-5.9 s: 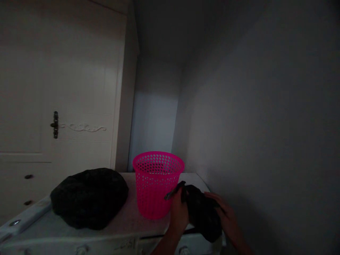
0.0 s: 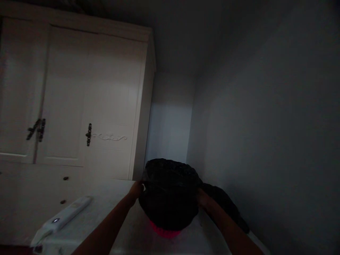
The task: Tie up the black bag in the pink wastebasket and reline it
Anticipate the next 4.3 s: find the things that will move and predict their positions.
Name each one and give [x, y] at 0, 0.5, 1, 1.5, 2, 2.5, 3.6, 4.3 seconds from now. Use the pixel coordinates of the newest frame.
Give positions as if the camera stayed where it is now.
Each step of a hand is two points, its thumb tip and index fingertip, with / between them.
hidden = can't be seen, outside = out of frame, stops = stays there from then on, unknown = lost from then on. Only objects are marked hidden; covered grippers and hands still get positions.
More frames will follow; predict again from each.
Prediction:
empty black plastic bag: [169, 194] [169, 196] [172, 189] [175, 187] stops
pink perforated wastebasket: [166, 228] [166, 228] [166, 228] [169, 219] stops
left hand: [144, 172]/[145, 170] [179, 191]/[169, 192] [146, 191]/[141, 183] [153, 201]/[150, 198] [159, 213]/[160, 209] stops

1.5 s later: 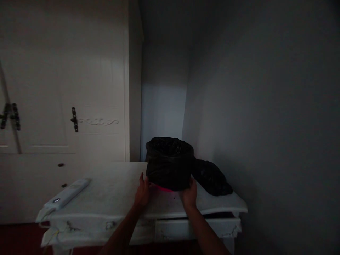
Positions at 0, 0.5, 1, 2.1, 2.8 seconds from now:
left hand: [149, 177]/[147, 175] [156, 186]/[157, 183] stops

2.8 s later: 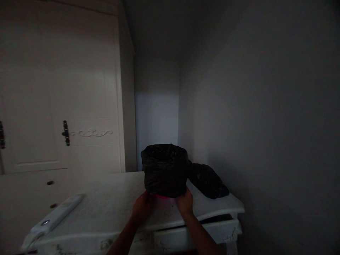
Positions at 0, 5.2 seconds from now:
pink perforated wastebasket: [164, 198] [168, 188]
left hand: [153, 196]/[154, 193] [155, 190]/[158, 181]

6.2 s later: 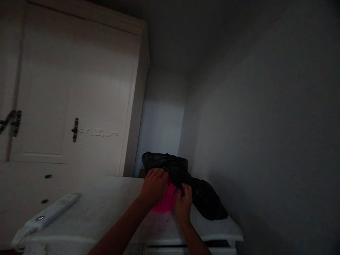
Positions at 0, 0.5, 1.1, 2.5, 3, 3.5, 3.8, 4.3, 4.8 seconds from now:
black plastic bag with trash: [208, 199] [208, 199] [208, 199] [208, 199] [208, 199] [208, 189] [210, 156] [176, 149] [176, 168]
empty black plastic bag: [167, 165] [166, 162] [165, 158] [119, 155] [112, 176] [105, 196] stops
pink perforated wastebasket: [167, 196] [168, 191] [171, 194] [168, 187] [168, 187] [171, 186] [172, 188] [172, 191] [173, 194]
right hand: [180, 190]/[180, 184] [194, 163]/[189, 163] [180, 141]/[176, 140] [144, 145]/[143, 137] [199, 159]/[201, 165] [206, 182]/[204, 182] [216, 145]/[214, 143] [183, 142]/[181, 141] [171, 164]/[172, 159]

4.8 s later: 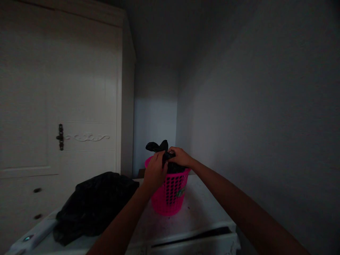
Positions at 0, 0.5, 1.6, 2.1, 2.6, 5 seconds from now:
black plastic bag with trash: [170, 166] [173, 167] [172, 165] [173, 163] [168, 179] hidden
left hand: [166, 162]/[167, 152] [158, 160]/[164, 156] [158, 159]/[159, 155] [142, 156]/[144, 154] [143, 166]/[143, 167] unknown
right hand: [167, 161]/[167, 155] [172, 160]/[174, 161] [183, 159]/[184, 159] [200, 152]/[199, 152] [205, 170]/[203, 167] unknown

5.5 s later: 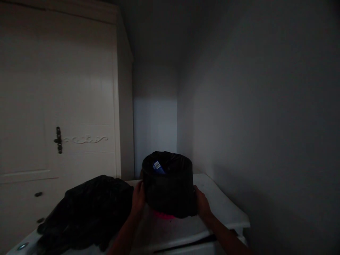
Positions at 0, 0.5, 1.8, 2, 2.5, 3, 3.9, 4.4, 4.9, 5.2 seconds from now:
pink perforated wastebasket: [165, 215] [170, 220] [169, 221] [169, 222] hidden hidden hidden hidden hidden hidden
left hand: [145, 182]/[148, 182] [157, 205]/[154, 192] [156, 210]/[157, 204] stops

